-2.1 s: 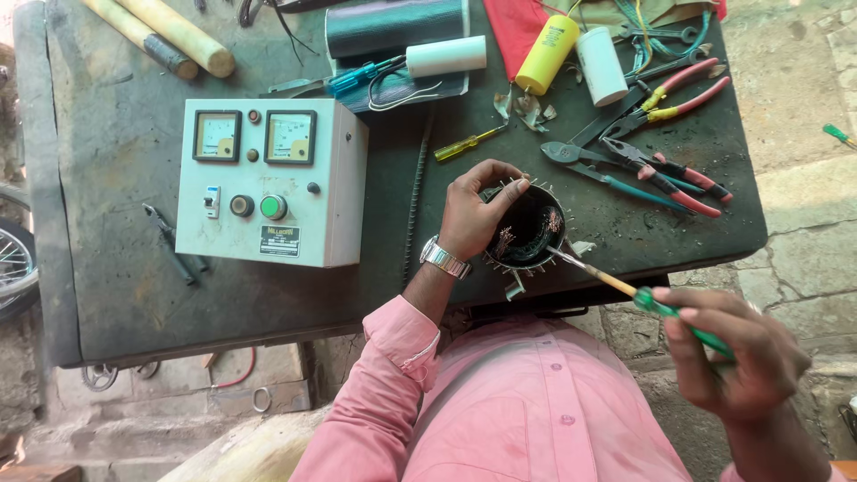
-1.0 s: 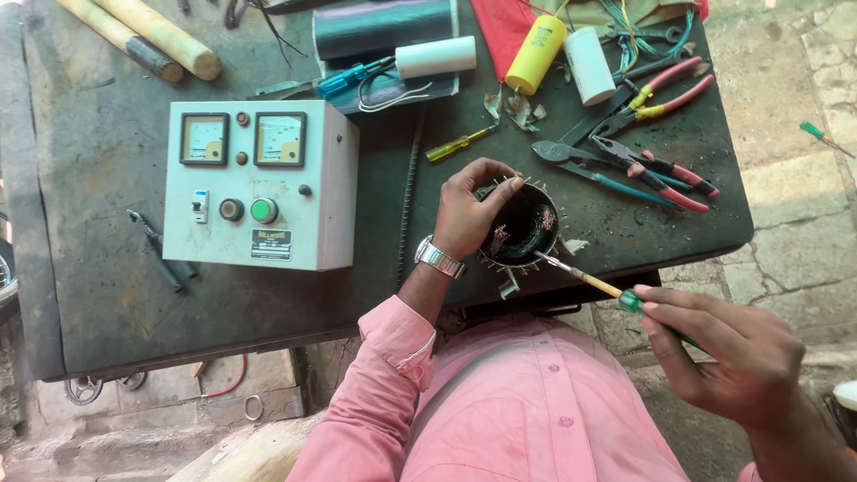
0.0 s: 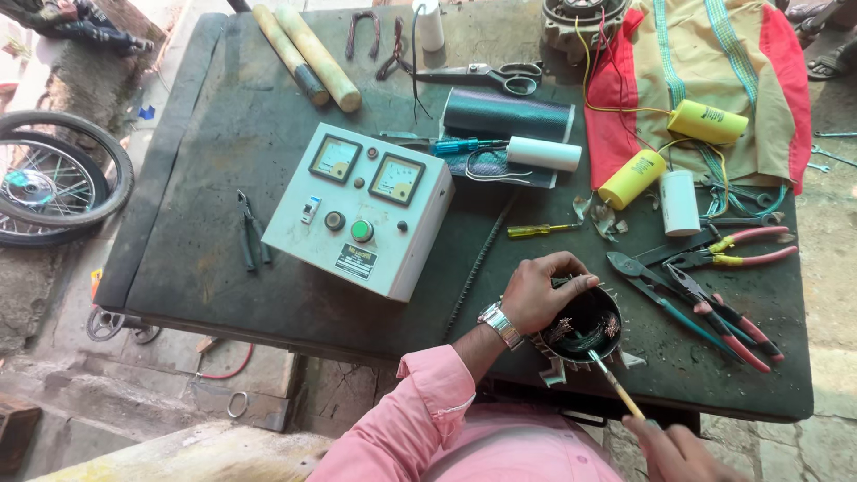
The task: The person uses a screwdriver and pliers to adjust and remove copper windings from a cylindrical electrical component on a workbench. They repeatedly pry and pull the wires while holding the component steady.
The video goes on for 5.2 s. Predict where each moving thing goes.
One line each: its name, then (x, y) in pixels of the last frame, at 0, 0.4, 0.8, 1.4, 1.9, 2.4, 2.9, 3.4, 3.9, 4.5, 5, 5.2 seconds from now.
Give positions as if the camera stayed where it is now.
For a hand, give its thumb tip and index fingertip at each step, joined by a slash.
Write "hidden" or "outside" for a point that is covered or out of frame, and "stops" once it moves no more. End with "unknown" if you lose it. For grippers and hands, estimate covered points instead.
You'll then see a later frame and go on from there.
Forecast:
green-handled screwdriver: (635, 410) (627, 401) (583, 340) (572, 307) (755, 321) (726, 361) (722, 347) (707, 346) (697, 342) (688, 344) (644, 312) (641, 307)
left hand: (595, 279)/(583, 272) (592, 279)/(579, 272) (586, 271)/(576, 263) (574, 269)/(576, 253) (576, 260)/(574, 260) (586, 344)/(608, 287) (573, 327)/(609, 282) (569, 322)/(602, 284) (563, 318)/(590, 242) (572, 311)/(602, 253) (577, 314)/(600, 277) (571, 316)/(598, 279)
right hand: (643, 449)/(633, 415) (638, 432)/(636, 406) (581, 315)/(582, 304) (555, 248)/(554, 244) (806, 319)/(800, 298) (774, 397)/(771, 385) (774, 374)/(767, 361) (757, 371)/(751, 359) (749, 369)/(743, 356) (728, 369)/(725, 349) (662, 352)/(662, 330) (689, 348)/(694, 326)

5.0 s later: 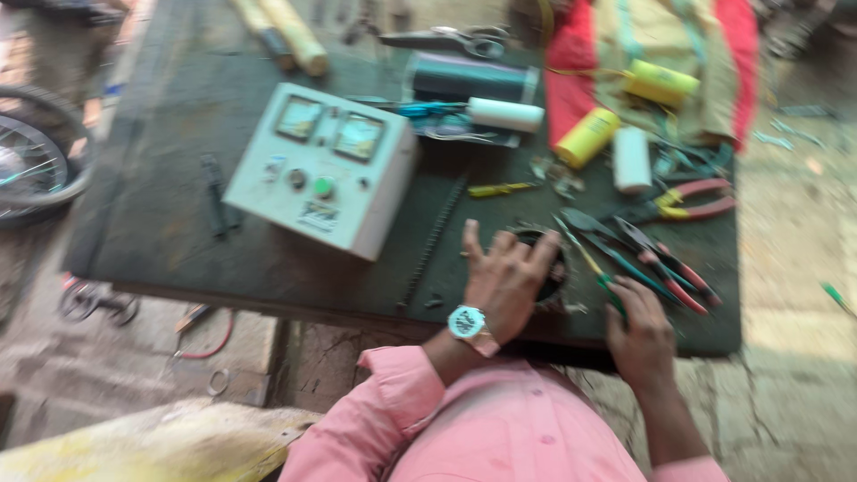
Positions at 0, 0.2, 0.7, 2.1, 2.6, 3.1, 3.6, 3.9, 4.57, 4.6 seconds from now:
teal-handled cutting pliers: (611, 246) (611, 246) (604, 247) (637, 274) (623, 345) (565, 337) (542, 309) (539, 306) (545, 312) (545, 312)
cylindrical finned motor stator with copper windings: (538, 268) (535, 272) (531, 267) (507, 266) stops
left hand: (529, 268)/(549, 231) (523, 270)/(549, 234) (527, 270)/(550, 238) (571, 347)/(570, 285) (552, 352)/(565, 331) (572, 394)/(593, 388) (563, 374)/(576, 364) (559, 369)/(570, 363) (559, 366)/(562, 367) (560, 368)/(564, 368)
right hand: (611, 308)/(613, 288) (637, 306)/(642, 284) (627, 275)/(626, 247) (610, 284)/(663, 271) (588, 384)/(639, 367) (607, 360)/(602, 330) (566, 272)/(564, 267) (559, 249)/(559, 246) (562, 321)/(568, 307) (561, 323)/(568, 308)

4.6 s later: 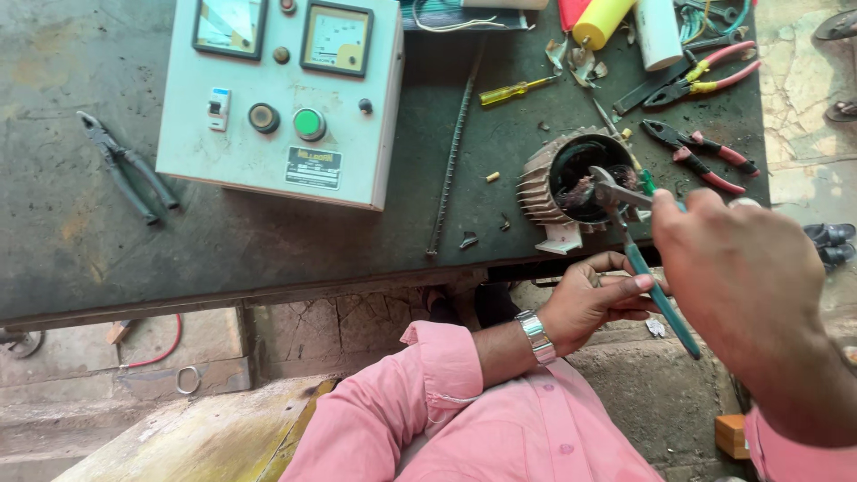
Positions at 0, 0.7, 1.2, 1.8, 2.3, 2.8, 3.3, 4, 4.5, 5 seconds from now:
teal-handled cutting pliers: (632, 224) (632, 221) (659, 238) (698, 247) (690, 253) (693, 222) (675, 221) (671, 211) (676, 207) (669, 216)
cylindrical finned motor stator with copper windings: (580, 181) (580, 181) (580, 181) (583, 184) (579, 180) (580, 164) (602, 166) (590, 172) (564, 174) (567, 171)
left hand: (641, 277)/(637, 277) (618, 269)/(611, 261) (660, 283)/(696, 208) (687, 269)/(711, 187) (681, 255)/(687, 181) (665, 226)/(675, 149) (665, 218)/(660, 139) (671, 210)/(655, 146) (674, 221)/(661, 145) (682, 223)/(670, 150)
right hand: (683, 232)/(681, 214) (716, 241)/(709, 216) (718, 210)/(712, 191) (719, 329)/(829, 212) (737, 285)/(825, 225) (723, 308)/(839, 152) (725, 245)/(732, 132) (762, 206)/(721, 138) (791, 262)/(761, 125) (817, 199)/(724, 161)

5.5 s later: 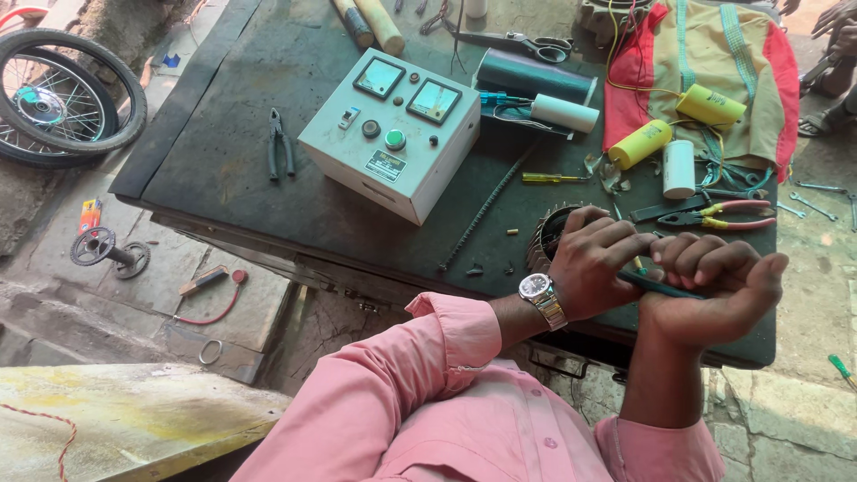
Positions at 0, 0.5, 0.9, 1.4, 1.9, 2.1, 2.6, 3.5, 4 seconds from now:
teal-handled cutting pliers: (640, 278) (632, 297) (618, 281) (595, 268) (653, 247) (638, 214) (638, 217) (639, 222) (625, 283)
cylindrical finned motor stator with copper windings: (562, 238) (569, 234) (563, 235) (567, 242) (572, 240) (567, 239) (559, 256) (573, 243) (572, 246)
left hand: (653, 278)/(652, 241) (631, 303)/(644, 266) (609, 303)/(622, 255) (556, 181)/(561, 182) (572, 189)/(576, 192) (573, 192)/(575, 194) (573, 212)/(563, 203) (576, 199)/(574, 201) (578, 199)/(574, 203)
right hand: (791, 267)/(699, 290) (688, 315)/(667, 309) (658, 295)/(645, 323) (652, 331)/(634, 329) (764, 228)/(729, 246) (728, 149)/(704, 177) (513, 191)/(534, 192) (735, 166)/(735, 185) (705, 319)/(685, 335)

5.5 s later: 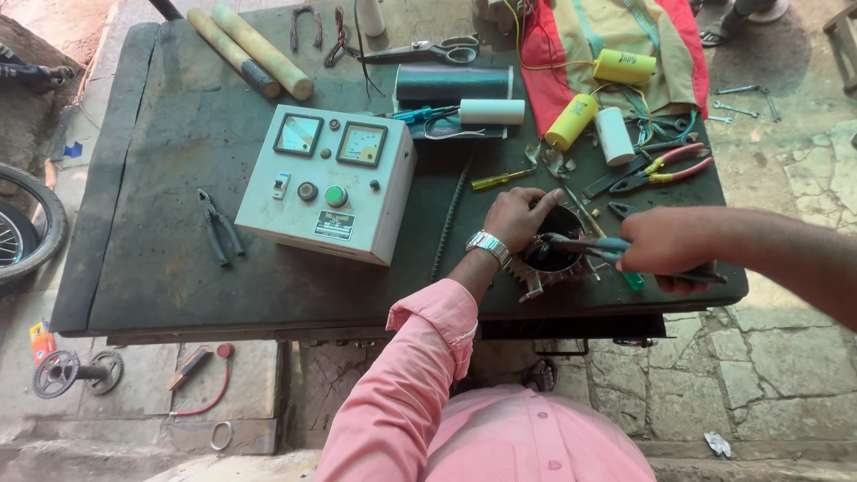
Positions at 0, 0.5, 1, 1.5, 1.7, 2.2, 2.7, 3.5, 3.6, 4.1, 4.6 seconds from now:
teal-handled cutting pliers: (599, 246) (596, 248) (597, 254) (592, 268) (597, 273) (593, 280) (587, 275) (612, 268) (607, 269) (602, 269) (593, 282)
cylindrical finned motor stator with copper windings: (548, 245) (548, 242) (550, 236) (548, 231) (548, 229) (553, 226) (542, 225) (522, 227) (521, 222) (543, 226) (549, 234)
left hand: (560, 193)/(549, 200) (560, 195)/(548, 202) (556, 198)/(543, 204) (549, 203)/(536, 208) stops
right hand: (625, 262)/(644, 266) (639, 278)/(661, 269) (660, 297)/(662, 284) (651, 304)/(646, 295) (657, 304)/(638, 285) (652, 308)/(638, 276) (645, 311)/(642, 288) (644, 289)/(669, 281) (641, 289)/(662, 276) (639, 284)/(644, 280) (635, 323)/(634, 313)

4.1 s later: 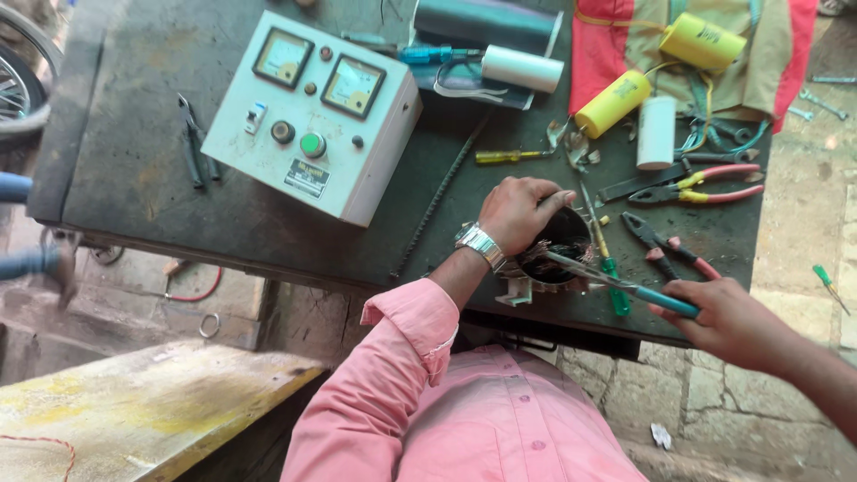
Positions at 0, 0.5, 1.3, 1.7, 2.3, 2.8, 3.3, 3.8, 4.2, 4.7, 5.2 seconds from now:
teal-handled cutting pliers: (616, 283) (599, 294) (587, 283) (586, 293) (530, 308) (547, 296) (541, 288) (553, 314) (655, 290) (646, 239) (629, 238)
cylindrical finned motor stator with copper windings: (552, 249) (555, 264) (538, 266) (554, 280) (554, 280) (554, 280) (554, 280) (554, 280) (554, 280) (558, 263) (555, 259)
left hand: (574, 194)/(564, 195) (571, 195)/(563, 191) (569, 197)/(563, 193) (548, 177)/(543, 168) (507, 352)/(516, 346) (523, 356)/(530, 357) (518, 349)/(511, 351) (507, 390)/(502, 341) (663, 476)/(655, 392) (549, 289)/(530, 208) (549, 290)/(560, 206)
right hand: (653, 313)/(660, 307) (632, 358)/(636, 339) (602, 364)/(634, 355) (609, 348)/(605, 358) (548, 354)/(533, 367) (580, 334)/(556, 357) (589, 320)/(577, 353) (609, 345)/(590, 376) (708, 352)/(622, 318) (661, 309)/(682, 252) (673, 275)/(701, 235)

